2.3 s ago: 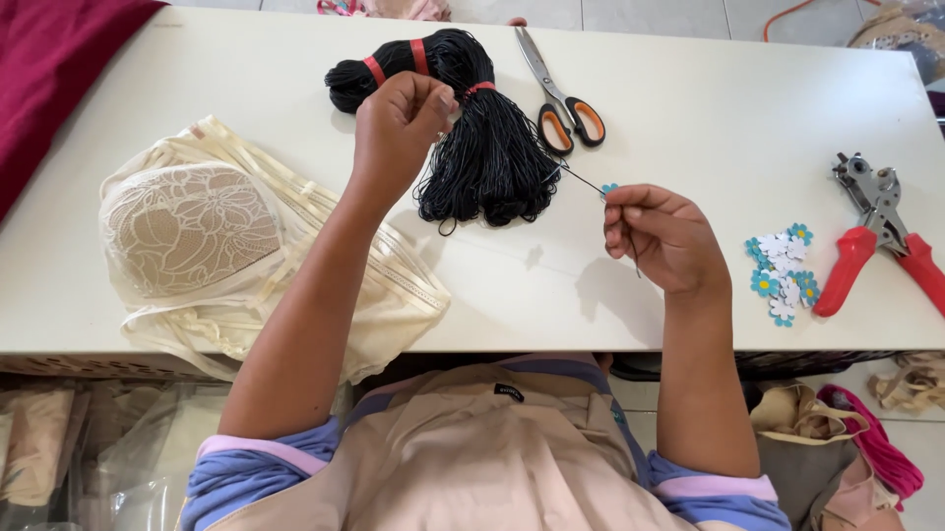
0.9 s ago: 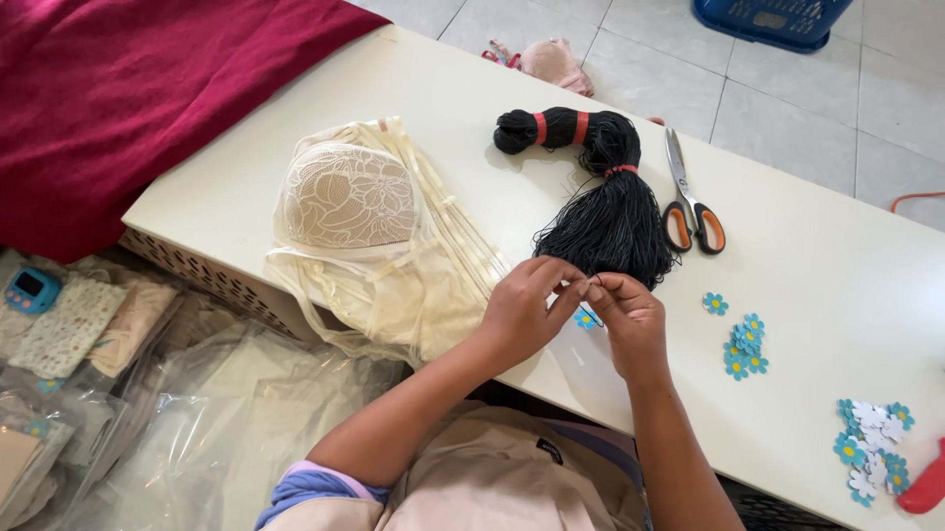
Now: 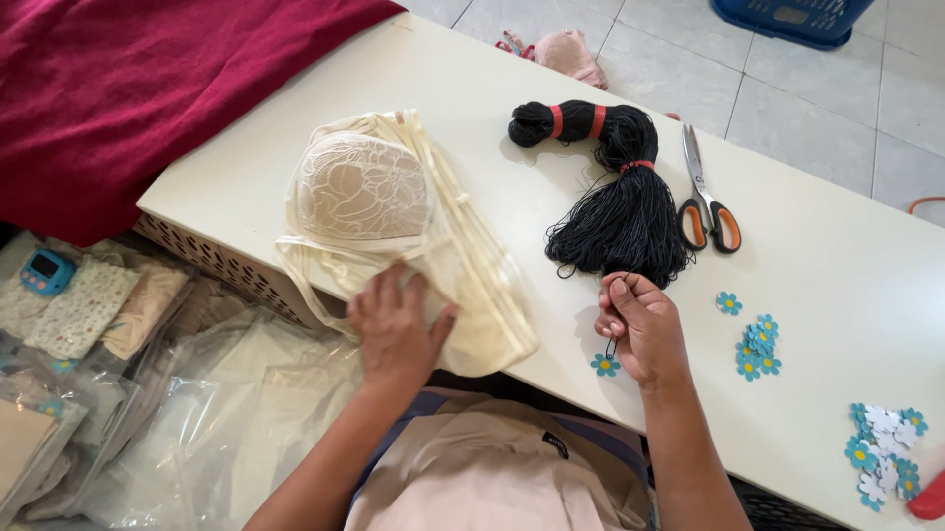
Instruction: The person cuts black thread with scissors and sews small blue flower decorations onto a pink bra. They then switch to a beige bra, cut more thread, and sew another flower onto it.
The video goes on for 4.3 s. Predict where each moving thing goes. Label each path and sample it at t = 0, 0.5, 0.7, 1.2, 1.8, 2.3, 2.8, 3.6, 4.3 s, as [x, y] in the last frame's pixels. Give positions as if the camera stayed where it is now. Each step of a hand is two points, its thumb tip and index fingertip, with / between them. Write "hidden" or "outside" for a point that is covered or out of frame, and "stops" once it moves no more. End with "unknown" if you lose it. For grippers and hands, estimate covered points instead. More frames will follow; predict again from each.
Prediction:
cream lace bra: [402, 236] [446, 246] [447, 243] [469, 246] [535, 235] [543, 228] [547, 229] [537, 224] [548, 236]
short piece of black thread: [611, 339] [589, 307] [553, 301] [630, 250] [738, 179] [677, 236] [665, 230] [650, 228] [605, 249]
small blue flower decoration: [605, 364] [608, 374] [614, 369] [629, 354] [690, 259] [655, 310] [646, 302] [644, 301] hidden
left hand: [457, 309]/[422, 279] [468, 305]/[465, 277] [464, 319]/[445, 292] [504, 366]/[464, 291] [531, 249]/[541, 254] [570, 217]/[588, 171] [583, 270]/[590, 272] [473, 208]/[502, 167] [566, 267]/[580, 237]
right hand: [616, 282]/[607, 281] [577, 305]/[574, 307] [558, 308]/[560, 303] [613, 282]/[614, 286] [713, 190]/[707, 197] [651, 256]/[652, 260] [645, 242]/[636, 242] [631, 250]/[626, 256] [600, 268]/[599, 268]

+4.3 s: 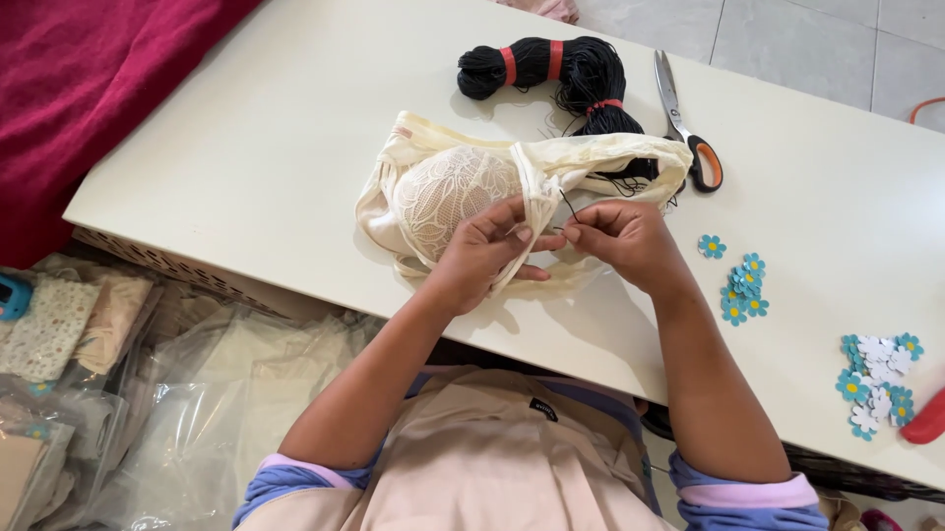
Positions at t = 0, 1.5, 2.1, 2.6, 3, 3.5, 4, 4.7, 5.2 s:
short piece of black thread: [569, 208] [551, 208] [549, 206] [544, 212] [558, 253] [552, 236] [535, 233] [540, 234] [528, 239]
small blue flower decoration: hidden [558, 262] [549, 270] [546, 272] [548, 268] [545, 268] hidden hidden [531, 255]
left hand: [529, 232]/[542, 197] [493, 216]/[496, 213] [533, 203]/[541, 198] [536, 212]/[537, 204] [556, 226]/[542, 193] [539, 225]/[553, 241] [536, 241]/[533, 248] [530, 248]/[535, 245] [525, 246]/[525, 239]
right hand: [565, 229]/[564, 229] [559, 211]/[552, 197] [564, 216]/[563, 213] [537, 240]/[538, 236] [562, 228]/[556, 215] [558, 232]/[566, 226] [545, 239]/[548, 235] [539, 242]/[545, 218] [528, 235]/[527, 230]

